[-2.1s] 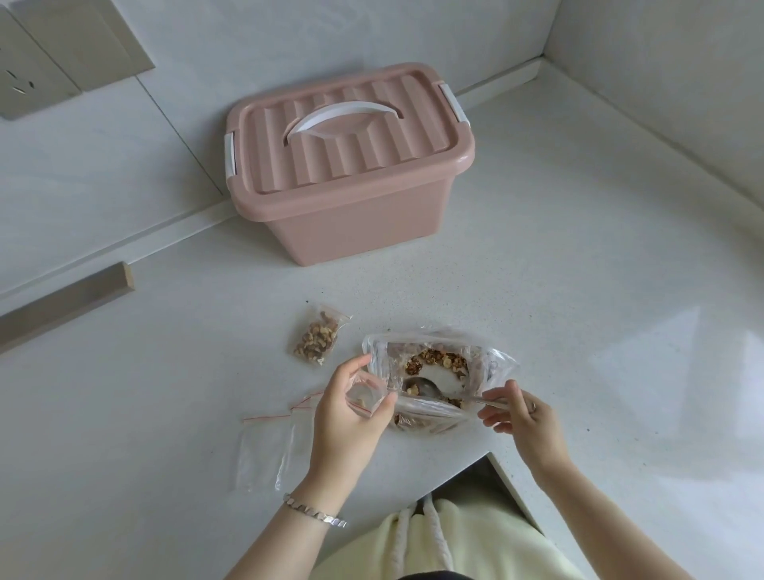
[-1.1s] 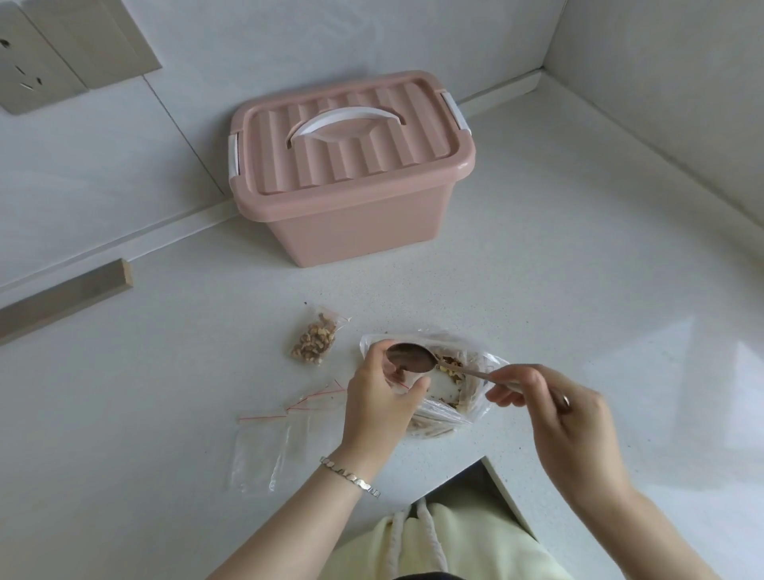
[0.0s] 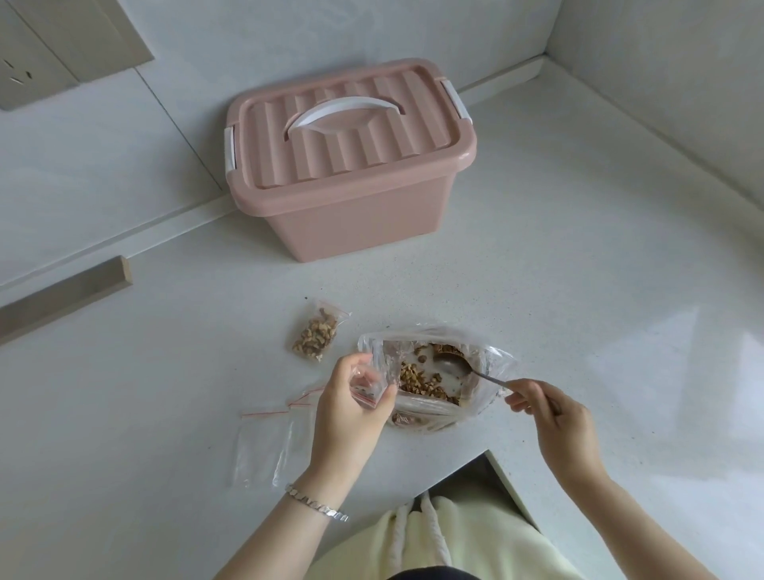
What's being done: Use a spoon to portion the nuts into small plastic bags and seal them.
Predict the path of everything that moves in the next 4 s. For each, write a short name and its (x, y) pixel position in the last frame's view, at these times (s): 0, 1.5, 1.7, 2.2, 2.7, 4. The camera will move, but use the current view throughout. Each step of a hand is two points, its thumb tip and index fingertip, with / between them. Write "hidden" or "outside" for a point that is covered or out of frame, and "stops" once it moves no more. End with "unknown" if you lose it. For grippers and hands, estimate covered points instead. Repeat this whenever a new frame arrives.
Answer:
metal spoon: (492, 380) (477, 384) (483, 387) (496, 394) (483, 402) (499, 377)
small clear zip bag: (368, 385) (403, 365) (399, 367) (389, 386) (381, 384) (373, 378)
left hand: (396, 387)/(380, 360) (434, 368)/(418, 336) (431, 371)/(414, 341) (422, 391)/(404, 361) (414, 388)/(397, 360) (406, 380)/(386, 353)
right hand: (520, 381)/(504, 388) (537, 395)/(493, 397) (544, 394)/(502, 400) (519, 378)/(508, 403) (531, 383)/(505, 403) (527, 371)/(510, 389)

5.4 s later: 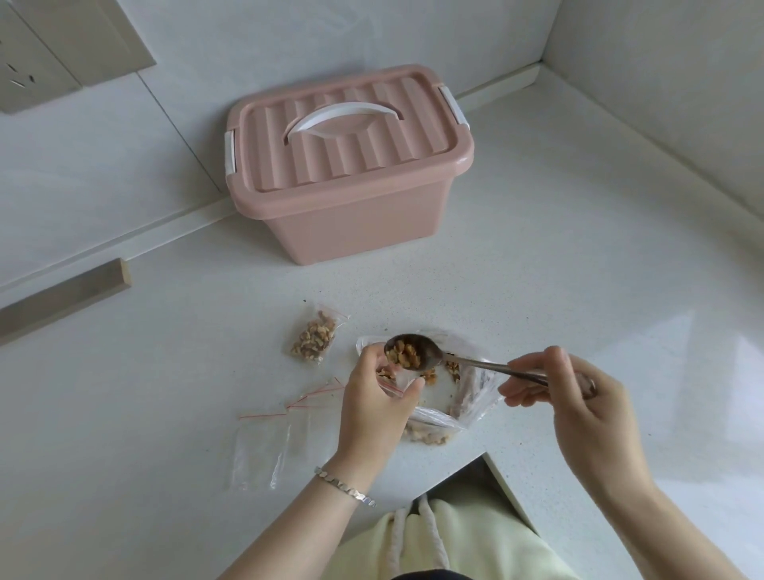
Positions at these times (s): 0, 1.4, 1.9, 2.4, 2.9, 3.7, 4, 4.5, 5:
metal spoon: (483, 365) (481, 392) (477, 369) (457, 390) (490, 355) (450, 376) (449, 387) (460, 390) (501, 448)
small clear zip bag: (392, 375) (372, 385) (389, 377) (395, 396) (313, 369) (285, 355) stops
small clear zip bag: (320, 423) (320, 423) (320, 423) (320, 423) (320, 423) (320, 423) (306, 432) (306, 414) (384, 388)
left hand: (424, 379)/(406, 355) (406, 387)/(385, 358) (423, 381)/(404, 352) (420, 395)/(408, 366) (344, 365)/(322, 348) (325, 418)/(300, 398) (322, 423)/(308, 405) (353, 393)/(354, 393) (397, 375)/(390, 363)
right hand: (563, 348)/(503, 366) (533, 376)/(503, 394) (539, 336)/(499, 375) (502, 363)/(474, 400) (554, 314)/(509, 353) (484, 339)/(480, 388) (482, 344)/(481, 395) (480, 317)/(461, 370) (442, 361)/(441, 368)

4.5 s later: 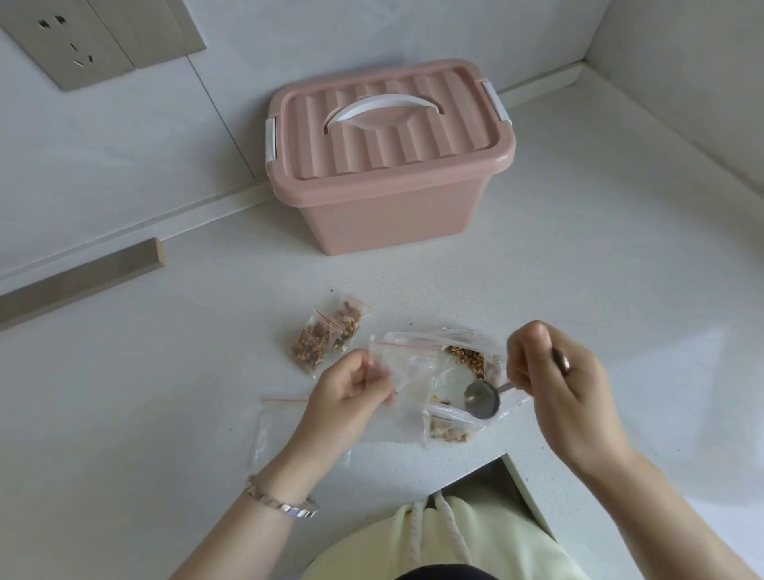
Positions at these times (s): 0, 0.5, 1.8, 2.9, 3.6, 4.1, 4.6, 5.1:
metal spoon: (504, 387) (536, 449) (539, 403) (534, 384) (556, 464) (519, 369) (517, 370) (525, 368)
small clear zip bag: (399, 392) (463, 374) (484, 398) (503, 390) (497, 365) (489, 367) (492, 372) (432, 371)
left hand: (383, 384)/(386, 384) (432, 369)/(426, 356) (468, 377)/(471, 388) (469, 378)/(464, 402) (506, 389)/(465, 312) (464, 387)/(453, 324) (485, 381)/(449, 348) (417, 382)/(389, 361)
right hand: (530, 316)/(503, 368) (478, 358)/(478, 365) (470, 396)/(456, 380) (470, 372)/(471, 391) (469, 368)/(476, 383) (475, 368)/(481, 381) (472, 359)/(476, 377) (548, 343)/(528, 375)

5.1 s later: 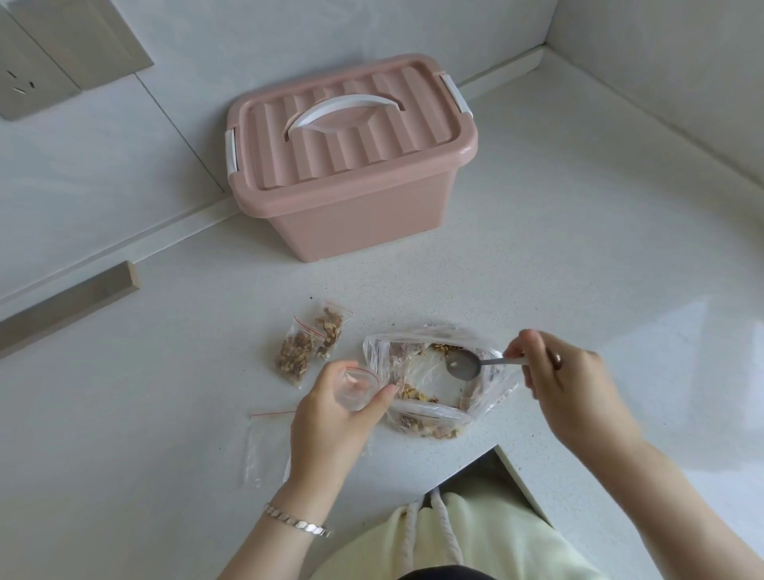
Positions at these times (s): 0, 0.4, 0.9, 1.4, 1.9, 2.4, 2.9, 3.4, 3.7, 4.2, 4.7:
metal spoon: (499, 361) (484, 394) (479, 403) (502, 356) (505, 348) (466, 404) (480, 396) (494, 357) (474, 370) (485, 381) (479, 404)
small clear zip bag: (357, 389) (357, 401) (354, 396) (394, 379) (391, 374) (349, 397) (363, 393) (394, 376) (398, 374) (382, 392) (388, 408)
left hand: (396, 384)/(367, 365) (387, 403)/(369, 385) (376, 394)/(364, 357) (428, 380)/(402, 360) (426, 373)/(403, 360) (383, 391)/(356, 379) (406, 398)/(373, 377) (434, 379)/(400, 349) (436, 374)/(411, 346) (409, 395)/(391, 375) (411, 408)/(396, 389)
right hand: (518, 334)/(503, 368) (513, 376)/(494, 394) (521, 382)/(491, 402) (572, 332)/(525, 355) (564, 338)/(524, 356) (487, 394)/(471, 406) (525, 373)/(498, 395) (574, 334)/(519, 356) (532, 357)/(489, 374) (489, 366)/(497, 399) (514, 369)/(497, 399)

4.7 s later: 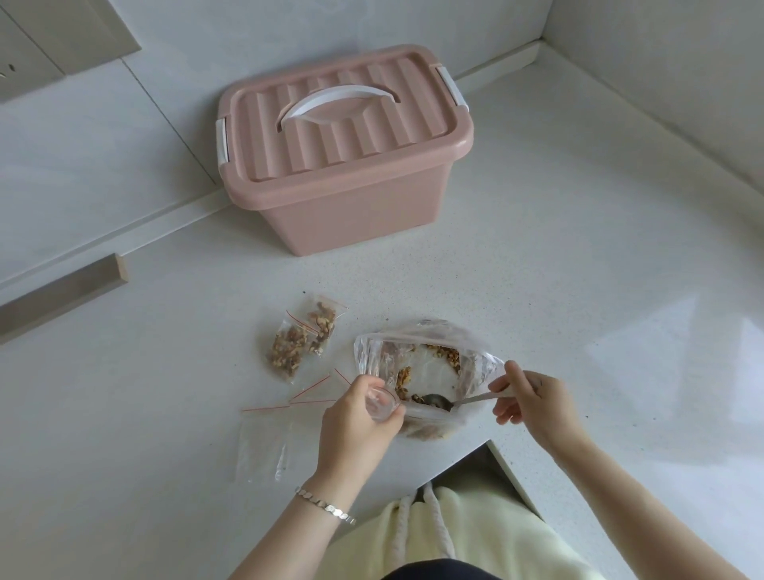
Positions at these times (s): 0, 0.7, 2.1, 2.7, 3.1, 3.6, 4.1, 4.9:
metal spoon: (472, 399) (489, 359) (491, 359) (456, 395) (467, 399) (470, 368) (470, 376) (443, 383)
small clear zip bag: (381, 403) (375, 380) (350, 376) (347, 404) (342, 404) (386, 390) (375, 389) (354, 404)
left hand: (404, 403)/(389, 384) (411, 382)/(384, 357) (388, 358)/(360, 345) (384, 405)/(347, 372) (376, 393)/(351, 381) (420, 392)/(393, 378) (410, 388)/(385, 377) (385, 403)/(360, 386)
right hand: (506, 364)/(490, 395) (549, 334)/(514, 359) (533, 338)/(505, 364) (488, 387)/(468, 398) (515, 380)/(488, 400) (538, 354)/(494, 371) (520, 373)/(487, 391) (473, 371)/(452, 385)

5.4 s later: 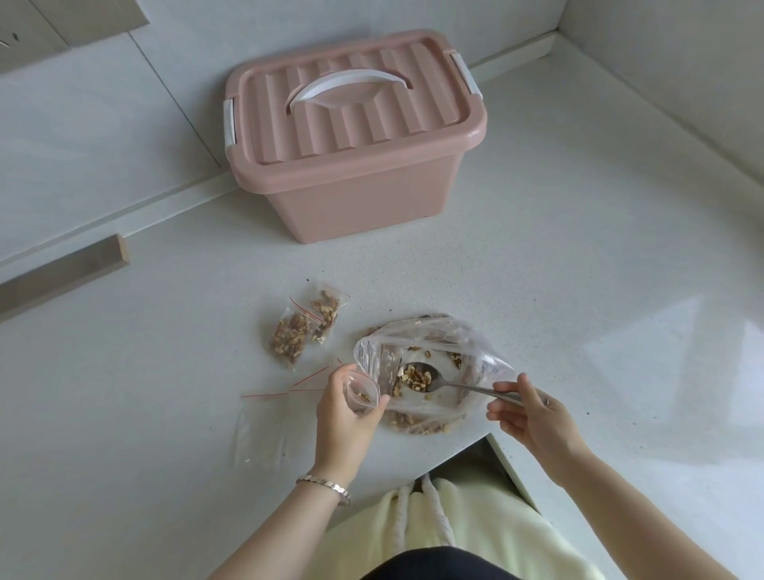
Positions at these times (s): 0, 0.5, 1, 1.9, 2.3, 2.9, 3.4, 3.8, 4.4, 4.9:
metal spoon: (470, 387) (483, 352) (469, 366) (453, 400) (487, 374) (462, 379) (485, 385) (468, 411) (490, 361) (465, 369)
small clear zip bag: (361, 392) (378, 371) (379, 371) (349, 384) (377, 381) (390, 380) (354, 378) (352, 381) (370, 374) (382, 375)
left hand: (387, 398)/(364, 370) (405, 371)/(383, 365) (405, 369)/(383, 363) (380, 381)/(362, 371) (404, 384)/(385, 371) (417, 378)/(399, 365) (384, 374)/(364, 365) (381, 379)/(362, 372) (398, 375)/(380, 364) (410, 373)/(388, 361)
right hand: (519, 375)/(491, 391) (552, 332)/(510, 354) (525, 364)/(484, 377) (496, 378)/(470, 399) (544, 357)/(509, 375) (512, 372)/(477, 382) (514, 370)/(497, 390) (501, 382)/(479, 409) (553, 338)/(516, 362) (518, 356)/(482, 373)

